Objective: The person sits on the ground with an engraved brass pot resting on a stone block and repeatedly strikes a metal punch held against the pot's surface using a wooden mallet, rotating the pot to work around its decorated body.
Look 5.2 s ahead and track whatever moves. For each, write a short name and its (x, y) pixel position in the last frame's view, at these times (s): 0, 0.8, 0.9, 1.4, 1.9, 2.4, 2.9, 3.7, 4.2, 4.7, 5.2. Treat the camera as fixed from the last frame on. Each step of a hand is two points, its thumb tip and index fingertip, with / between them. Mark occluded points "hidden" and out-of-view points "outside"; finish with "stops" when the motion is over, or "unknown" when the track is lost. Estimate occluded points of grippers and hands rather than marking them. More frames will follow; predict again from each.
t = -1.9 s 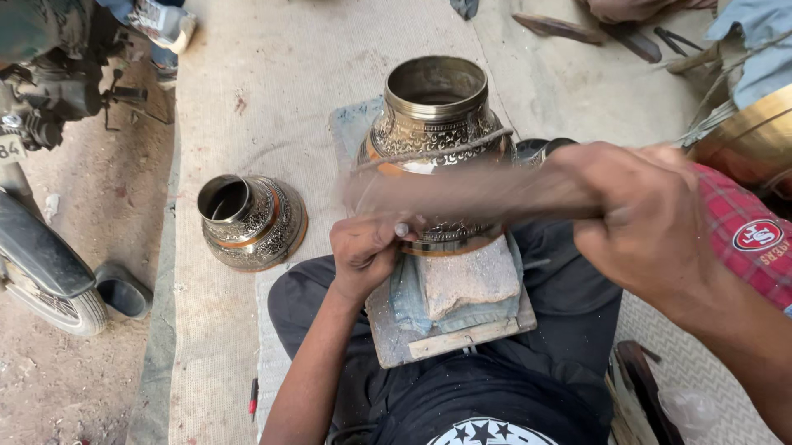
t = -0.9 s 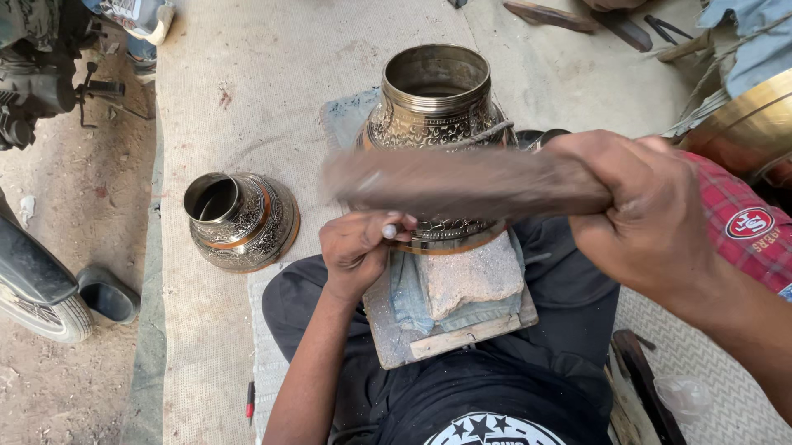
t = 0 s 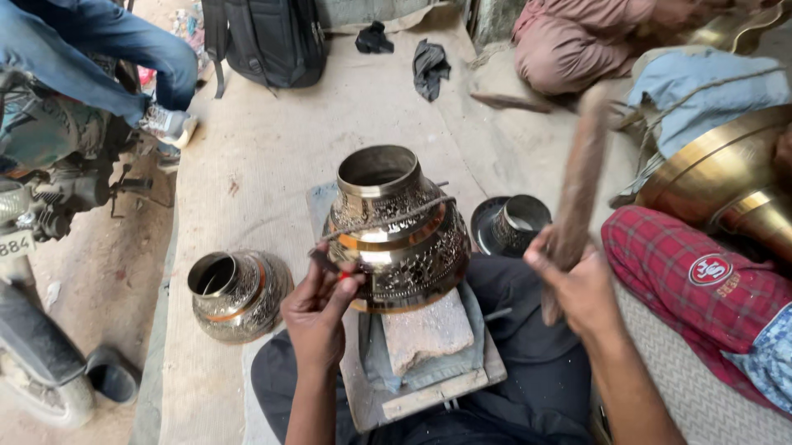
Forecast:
wooden mallet stick: (574, 204) (490, 225) (508, 212) (463, 243) (483, 218) (524, 202) (547, 162) (477, 231) (499, 188) (515, 223) (563, 246)
small metal punch: (332, 267) (410, 266) (407, 268) (404, 269) (412, 261) (417, 259) (338, 260) (411, 258) (408, 243) (446, 254) (465, 259)
left hand: (350, 281)/(327, 247) (390, 285)/(414, 249) (389, 283)/(409, 253) (390, 279)/(409, 250) (397, 283)/(414, 249) (398, 282)/(418, 243) (358, 271)/(332, 239) (402, 276)/(408, 239) (414, 263)/(409, 226) (417, 272)/(449, 236) (432, 274)/(472, 243)
right hand: (529, 247)/(544, 230) (516, 254)/(519, 222) (510, 260)/(503, 227) (505, 255)/(496, 220) (513, 259)/(499, 225) (500, 245)/(503, 216) (518, 240)/(523, 203) (513, 263)/(512, 227) (559, 219)/(540, 184) (543, 246)/(547, 216) (550, 283)/(566, 253)

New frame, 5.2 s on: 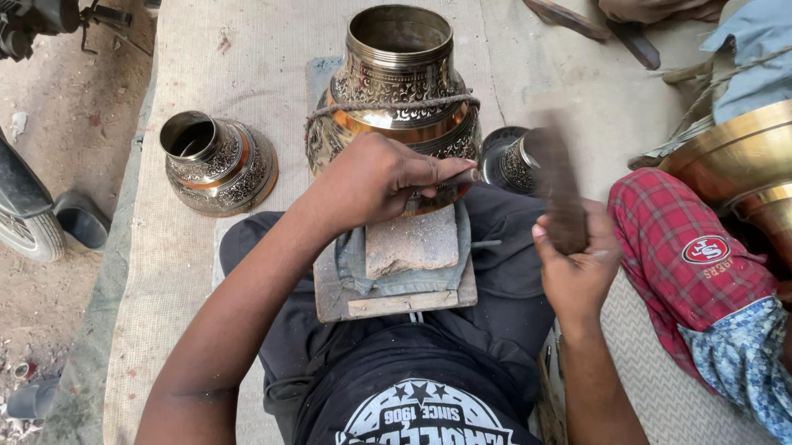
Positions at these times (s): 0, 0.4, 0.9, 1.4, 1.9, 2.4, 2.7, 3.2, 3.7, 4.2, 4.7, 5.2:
wooden mallet stick: (561, 192) (651, 172) (525, 172) (530, 167) (568, 159) (589, 56) (511, 112) (461, 136) (463, 131) (531, 126) (525, 154) (551, 126)
small metal punch: (459, 179) (450, 172) (461, 171) (458, 167) (421, 140) (427, 153) (434, 152) (438, 151) (441, 151) (444, 150) (457, 138) (410, 132)
left hand: (421, 188)/(472, 165) (416, 179)/(463, 155) (425, 181)/(471, 156) (427, 183)/(471, 154) (422, 162)/(437, 120) (409, 172)/(429, 131) (418, 172)/(434, 133) (418, 168)/(431, 142) (421, 169)/(438, 138) (420, 169)/(445, 142) (417, 161)/(460, 123) (404, 161)/(414, 111)
right hand: (534, 225)/(561, 199) (541, 212)/(563, 184) (540, 209)/(555, 184) (542, 210)/(554, 185) (542, 206)/(556, 181) (545, 129)/(562, 77) (545, 136)/(538, 105) (527, 126)/(519, 88) (536, 132)/(530, 94) (574, 179)/(565, 128) (567, 191)/(568, 155) (578, 178)/(580, 142)

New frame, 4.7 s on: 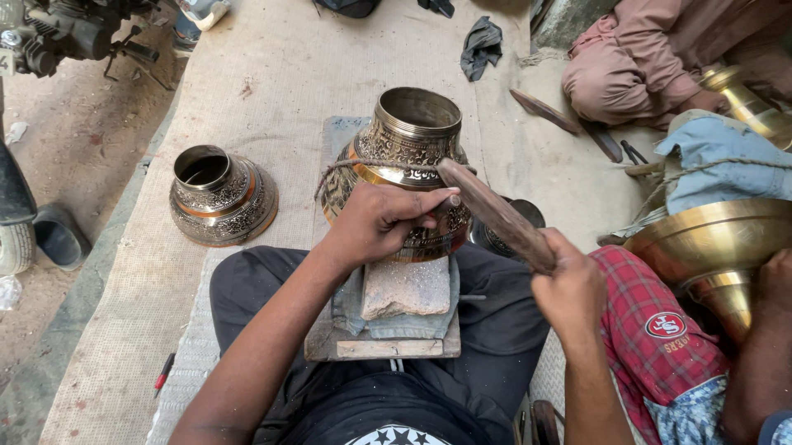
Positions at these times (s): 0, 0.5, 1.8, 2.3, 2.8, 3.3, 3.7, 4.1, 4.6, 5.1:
wooden mallet stick: (505, 222) (528, 202) (514, 162) (482, 186) (491, 179) (566, 139) (496, 189) (501, 217) (503, 213) (504, 194)
small metal punch: (448, 203) (407, 193) (409, 198) (408, 208) (415, 206) (422, 206) (431, 214) (432, 224) (437, 220) (442, 209)
left hand: (409, 218)/(452, 191) (398, 216)/(413, 176) (393, 220)/(410, 180) (392, 228)/(412, 192) (397, 224)/(420, 186) (401, 229)/(429, 189) (402, 236)/(429, 204) (403, 239)/(438, 203) (405, 239)/(439, 199) (411, 238)/(444, 194)
right hand: (540, 259)/(542, 228) (550, 249)/(552, 219) (560, 195)/(555, 152) (533, 212)/(520, 173) (533, 204)/(527, 163) (556, 185)/(568, 145) (534, 216)/(522, 190) (548, 237)/(537, 201) (536, 225)/(539, 195) (533, 211)/(536, 177)

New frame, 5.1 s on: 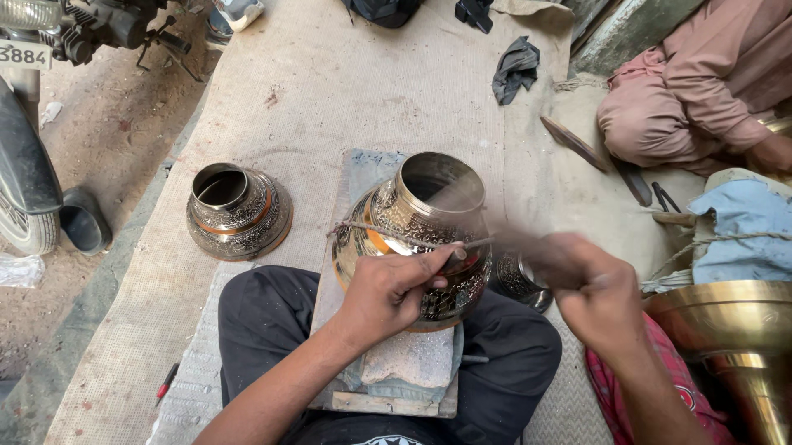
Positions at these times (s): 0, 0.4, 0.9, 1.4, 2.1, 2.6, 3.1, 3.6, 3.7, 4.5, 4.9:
wooden mallet stick: (520, 244) (551, 248) (574, 219) (529, 240) (584, 219) (527, 257) (481, 252) (472, 258) (450, 280) (515, 309) (459, 292)
small metal punch: (454, 258) (459, 260) (452, 256) (454, 256) (466, 257) (456, 263) (410, 262) (375, 262) (370, 269) (390, 261) (395, 268)
left hand: (419, 281)/(457, 245) (421, 283)/(464, 246) (418, 277)/(454, 243) (423, 273)/(458, 245) (428, 273)/(464, 251) (416, 283)/(457, 250) (384, 274)/(420, 243) (352, 274)/(385, 249) (352, 275)/(387, 249) (376, 278)/(403, 256) (366, 272)/(408, 258)
right hand: (548, 265)/(555, 232) (543, 276)/(549, 247) (576, 262)/(586, 229) (597, 274)/(579, 231) (563, 275)/(556, 246) (558, 305)/(555, 268) (515, 280)/(513, 243) (481, 303)/(486, 269) (485, 306)/(490, 270) (457, 336)/(488, 321) (471, 334)/(493, 305)

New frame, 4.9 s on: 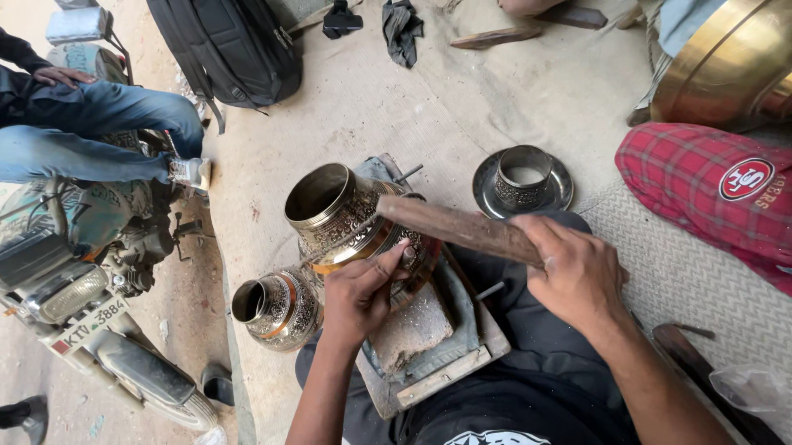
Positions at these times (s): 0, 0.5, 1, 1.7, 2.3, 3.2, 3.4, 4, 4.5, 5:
wooden mallet stick: (483, 234) (441, 229) (465, 243) (430, 184) (395, 182) (409, 160) (382, 200) (446, 251) (474, 239) (455, 205)
small metal punch: (406, 257) (398, 253) (399, 255) (357, 257) (355, 259) (364, 257) (366, 258) (375, 269) (383, 250) (385, 255)
left hand: (391, 278)/(405, 242) (386, 270)/(397, 239) (380, 274)/(398, 242) (361, 269)/(356, 237) (359, 269)/(356, 243) (364, 270)/(366, 244) (366, 270)/(368, 244) (373, 274)/(381, 254) (377, 264)/(381, 235) (375, 269)/(382, 241)
right hand: (525, 260)/(519, 222) (482, 248)/(480, 219) (508, 274)/(499, 236) (470, 215)/(466, 185) (435, 206)/(424, 203) (435, 211)/(423, 202) (436, 219)/(425, 207) (507, 266)/(487, 238) (512, 251)/(494, 223) (498, 236)/(491, 217)

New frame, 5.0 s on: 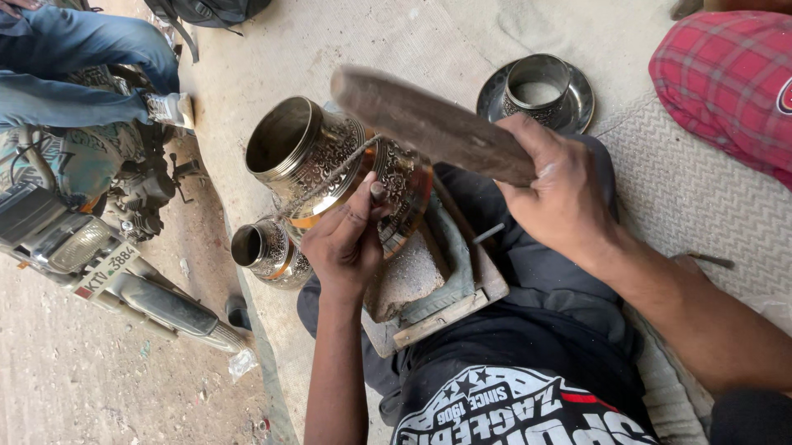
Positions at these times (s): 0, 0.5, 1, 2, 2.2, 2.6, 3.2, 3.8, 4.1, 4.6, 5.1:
wooden mallet stick: (452, 133) (468, 113) (434, 162) (568, 52) (460, 100) (444, 123) (437, 148) (456, 65) (451, 144) outside (468, 39)
small metal punch: (377, 194) (386, 189) (392, 202) (384, 188) (386, 190) (389, 188) (389, 197) (395, 178) (394, 188) (371, 181) (376, 180)
left hand: (369, 208)/(372, 179) (373, 210)/(380, 170) (375, 213)/(391, 176) (375, 210)/(375, 169) (375, 211)/(378, 175) (380, 209)/(381, 172) (381, 212)/(385, 170) (382, 211)/(385, 164) (379, 211)/(381, 165) (371, 208)/(358, 164) (376, 204)/(366, 167)
right hand: (500, 168)/(492, 147) (463, 144)/(458, 136) (491, 151)/(484, 134) (512, 133)/(497, 102) (503, 135)/(480, 109) (508, 132)/(488, 114) (476, 127)/(470, 119) (488, 136)/(480, 121) (512, 131)/(501, 127) (462, 82)/(450, 61) (463, 107)/(436, 77)

